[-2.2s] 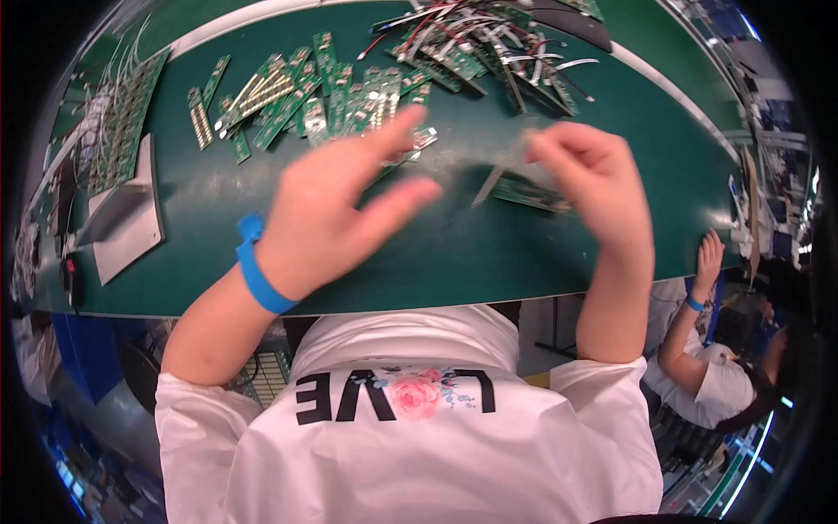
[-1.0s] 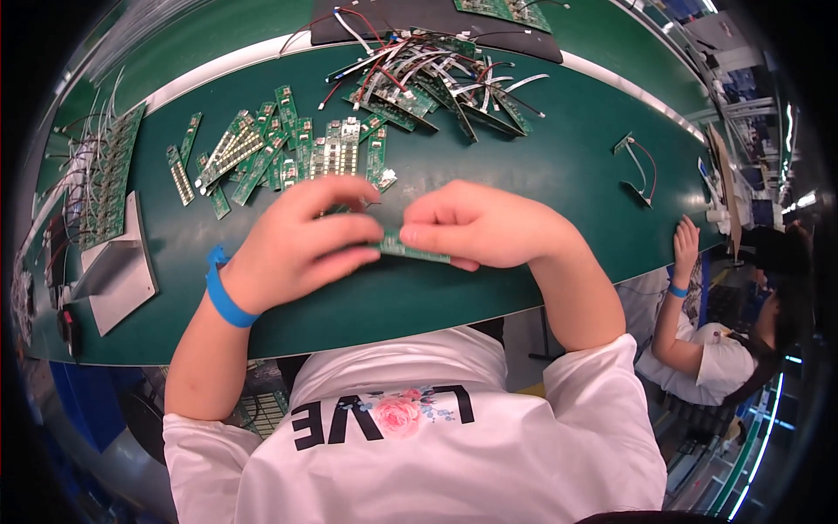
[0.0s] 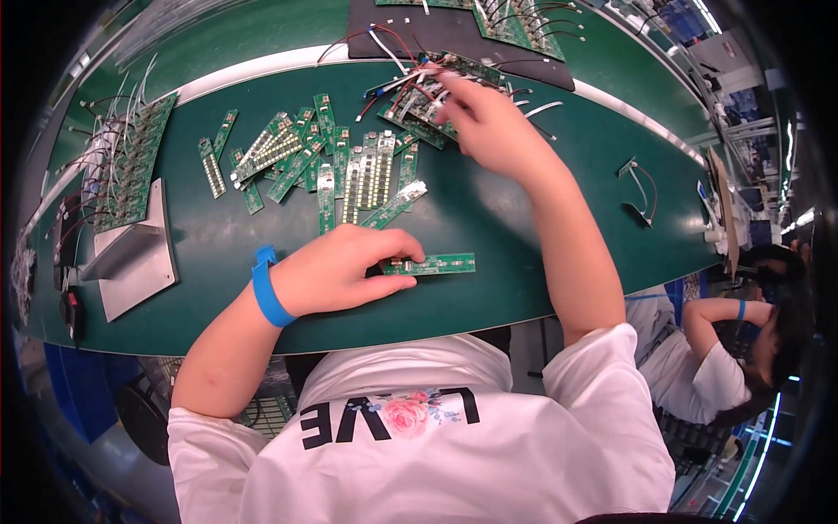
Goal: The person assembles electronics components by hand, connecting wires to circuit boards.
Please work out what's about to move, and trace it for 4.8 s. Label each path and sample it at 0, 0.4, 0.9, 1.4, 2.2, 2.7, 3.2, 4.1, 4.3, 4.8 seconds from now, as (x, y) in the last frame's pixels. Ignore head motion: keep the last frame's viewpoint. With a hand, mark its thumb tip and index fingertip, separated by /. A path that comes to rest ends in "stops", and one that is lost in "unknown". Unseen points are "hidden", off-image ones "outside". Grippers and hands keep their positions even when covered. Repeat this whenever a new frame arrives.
narrow green LED circuit board: (428, 265) (433, 264) (433, 255) (433, 259) (422, 247) (413, 225) (405, 206) stops
green circuit board with ribbon cable and red-black wire: hidden (492, 146) (503, 240) (496, 232) (506, 194) (485, 233) (434, 187) (429, 182) (431, 184) (457, 207)
left hand: (408, 287)/(415, 259) (411, 287)/(418, 261) (407, 278)/(416, 254) (409, 278)/(417, 256) (405, 265)/(412, 247) (393, 245)/(397, 224) (384, 217)/(394, 184) (382, 217)/(395, 197) stops
right hand: (443, 104)/(430, 75) (497, 169)/(504, 161) (529, 210)/(518, 205) (520, 218)/(520, 194) (549, 158)/(526, 150) (474, 203)/(471, 206) (437, 204)/(439, 202) (432, 213)/(433, 208) (435, 216)/(435, 209) (430, 218)/(427, 208)

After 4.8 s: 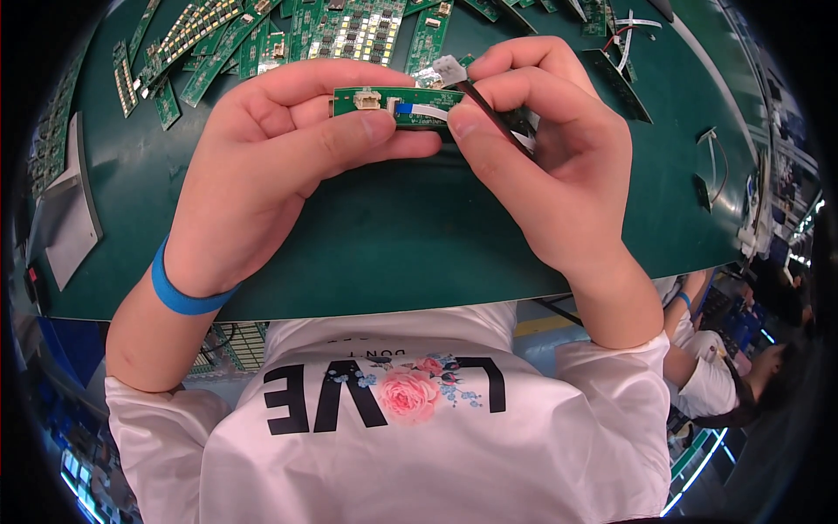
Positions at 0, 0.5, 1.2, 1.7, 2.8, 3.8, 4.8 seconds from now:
narrow green LED circuit board: (416, 107) (412, 96) (409, 96) (442, 118) (433, 127) (336, 68) (410, 133)
green circuit board with ribbon cable and red-black wire: (520, 127) (511, 129) hidden hidden hidden (488, 166) (416, 219)
left hand: (366, 123)/(405, 81) (391, 114)/(406, 77) (375, 104)/(400, 49) (388, 132)/(415, 62) (382, 133)/(415, 109) (358, 89)/(376, 30) (392, 152)/(447, 65)
right hand: (463, 135)/(460, 115) (454, 127)/(455, 110) (428, 124)/(450, 82) (451, 128)/(466, 110) (437, 143)/(440, 126) (537, 73)/(459, 44) (455, 154)/(450, 148)

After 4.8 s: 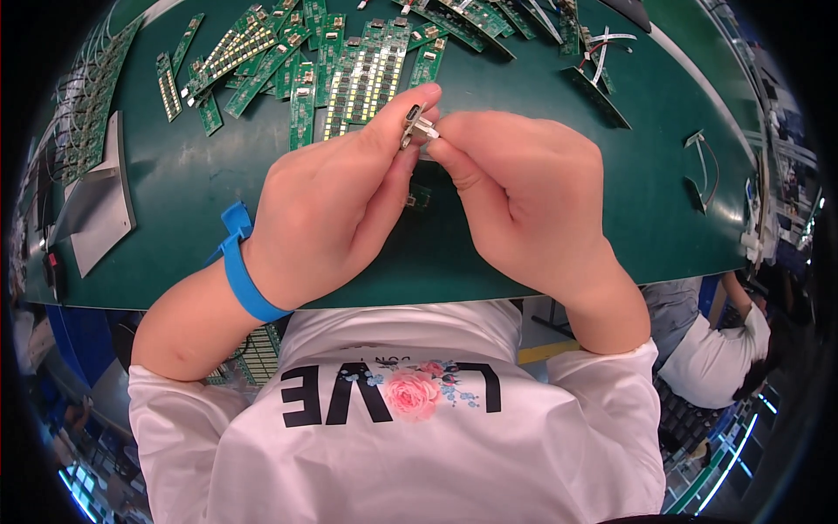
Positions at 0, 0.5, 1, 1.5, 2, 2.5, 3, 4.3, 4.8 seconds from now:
narrow green LED circuit board: (411, 132) (428, 157) (610, 136) (695, 141) stops
green circuit board with ribbon cable and red-black wire: (418, 196) (424, 201) (613, 189) (698, 194) stops
narrow green LED circuit board: hidden hidden (433, 183) (426, 132) (417, 144) (432, 168) (447, 177) (433, 137) (410, 94)
green circuit board with ribbon cable and red-black wire: (597, 97) (597, 97) (597, 97) (597, 97) (597, 97) (597, 97) (559, 121) (480, 186) (483, 154)
left hand: (401, 156)/(438, 87) (417, 189)/(452, 115) (401, 207)/(431, 166) (409, 161)/(406, 153) (399, 160)/(412, 112) (386, 215)/(388, 185) (404, 215)/(420, 170) (392, 183)/(401, 146) (377, 136)/(372, 102)
right hand: (450, 157)/(445, 151) (489, 157)/(490, 159) (708, 127)/(714, 134) (432, 134)/(425, 140) (440, 155)/(430, 114) (479, 143)/(502, 111) (555, 122)/(559, 118) (571, 96)/(475, 83) (493, 131)/(513, 130)

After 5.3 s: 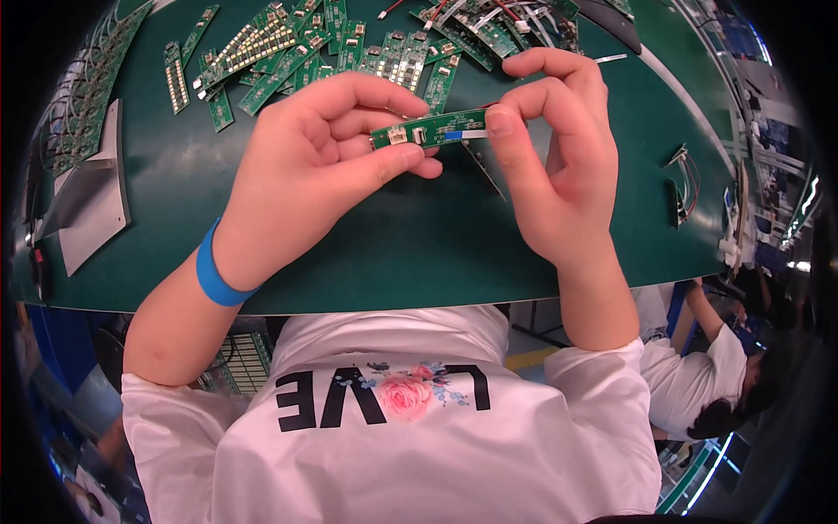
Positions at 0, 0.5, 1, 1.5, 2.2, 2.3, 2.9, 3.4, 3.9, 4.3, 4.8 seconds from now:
narrow green LED circuit board: (439, 128) (434, 138) (431, 140) (434, 142) (424, 115) (408, 98) (349, 75) (380, 104) (400, 122) (407, 133) (409, 130)
green circuit board with ribbon cable and red-black wire: (481, 164) (457, 120) (451, 117) (451, 117) (486, 165) (482, 163) (467, 135) (447, 195) (447, 169) (454, 179) hidden
left hand: (408, 155)/(419, 113) (399, 152)/(416, 122) (393, 153)/(410, 123) (399, 155)/(416, 124) (394, 125)/(394, 100) (387, 109)/(383, 80) (356, 78)/(378, 61) (396, 123)/(401, 55) (406, 148)/(430, 70) (410, 156)/(436, 77) (408, 158)/(438, 82)
right hand: (488, 118)/(501, 118) (460, 133)/(465, 130) (453, 129)/(462, 132) (449, 134)/(461, 141) (501, 98)/(515, 130) (533, 85)/(528, 124) (534, 73)/(526, 48) (414, 168)/(456, 82) (429, 144)/(449, 134) (439, 151)/(461, 136) (427, 158)/(443, 151)

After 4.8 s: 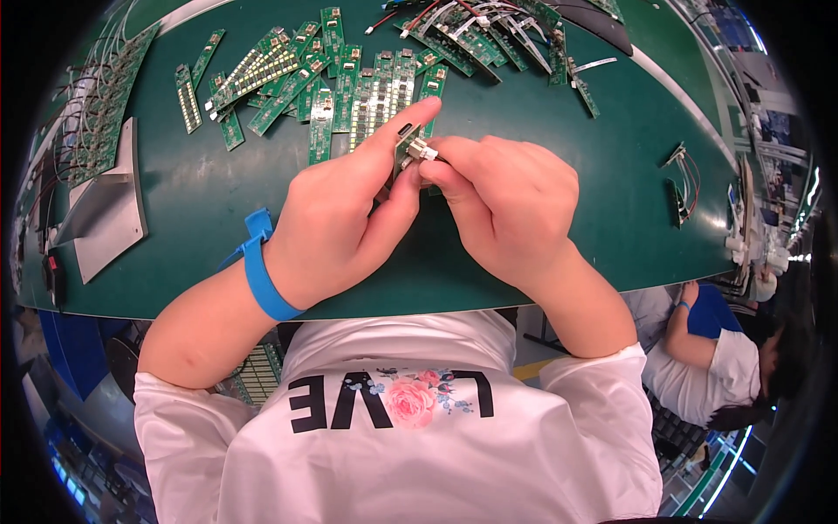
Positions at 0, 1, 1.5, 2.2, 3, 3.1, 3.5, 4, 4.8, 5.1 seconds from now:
narrow green LED circuit board: (407, 148) (416, 162) (523, 176) hidden hidden hidden hidden hidden hidden hidden
narrow green LED circuit board: hidden hidden hidden (432, 120) (471, 153) (475, 163) (475, 146) (448, 205) (465, 161) (429, 136)
green circuit board with ribbon cable and red-black wire: (584, 89) (584, 89) (584, 89) (584, 89) (584, 89) (584, 89) (584, 89) (584, 89) (583, 56) (511, 162)
left hand: (408, 173)/(430, 102) (412, 188)/(447, 121) (426, 176)/(445, 127) (430, 65)/(431, 43) (449, 179)/(441, 152) (450, 193)/(443, 165) (427, 178)/(440, 104) (415, 230)/(432, 213) (416, 193)/(430, 150) (389, 166)/(403, 136)
right hand: (425, 173)/(439, 165) (443, 179)/(449, 176) (571, 151)/(566, 160) (543, 83)/(573, 44) (489, 158)/(490, 135) (496, 172)/(495, 145) (476, 167)/(491, 115) (461, 229)/(473, 186) (608, 56)/(613, 33) (515, 114)/(497, 91)

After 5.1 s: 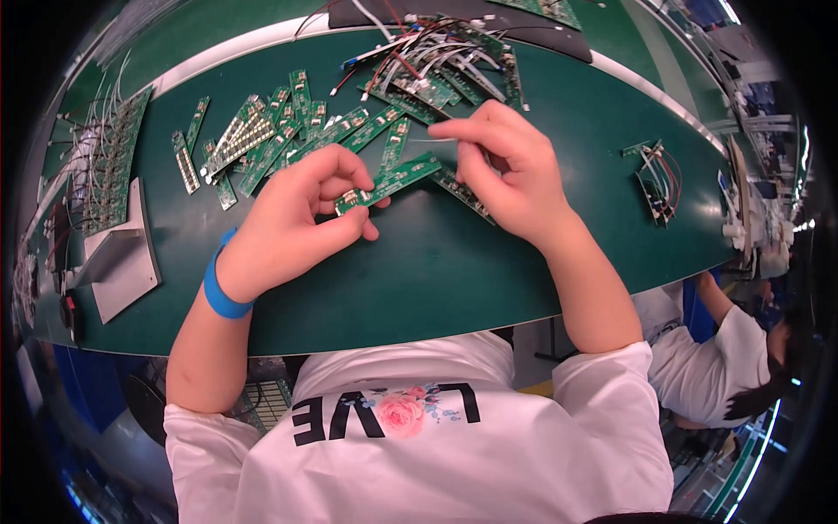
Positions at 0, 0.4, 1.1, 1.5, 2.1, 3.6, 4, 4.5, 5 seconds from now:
narrow green LED circuit board: (388, 183) (378, 177) (408, 188) (412, 193) (412, 194) (410, 197) (392, 199) (354, 159) (341, 157)
green circuit board with ribbon cable and red-black wire: (465, 195) (469, 203) (490, 188) (488, 186) (487, 186) (465, 200) (443, 204) (417, 209) (398, 207)
left hand: (356, 215)/(364, 187) (354, 204)/(361, 176) (373, 207)/(385, 179) (372, 200)/(390, 179) (375, 201)/(393, 177) (380, 212)/(394, 183) (374, 211)/(377, 184) (339, 167)/(345, 145) (334, 170)/(341, 143)
right hand: (465, 149)/(442, 132) (449, 166)/(453, 170) (450, 196)/(455, 191) (439, 195)/(443, 192) (440, 195)/(444, 192) (433, 206)/(432, 195) (422, 205)/(420, 183) (445, 196)/(470, 167) (415, 218)/(428, 159)

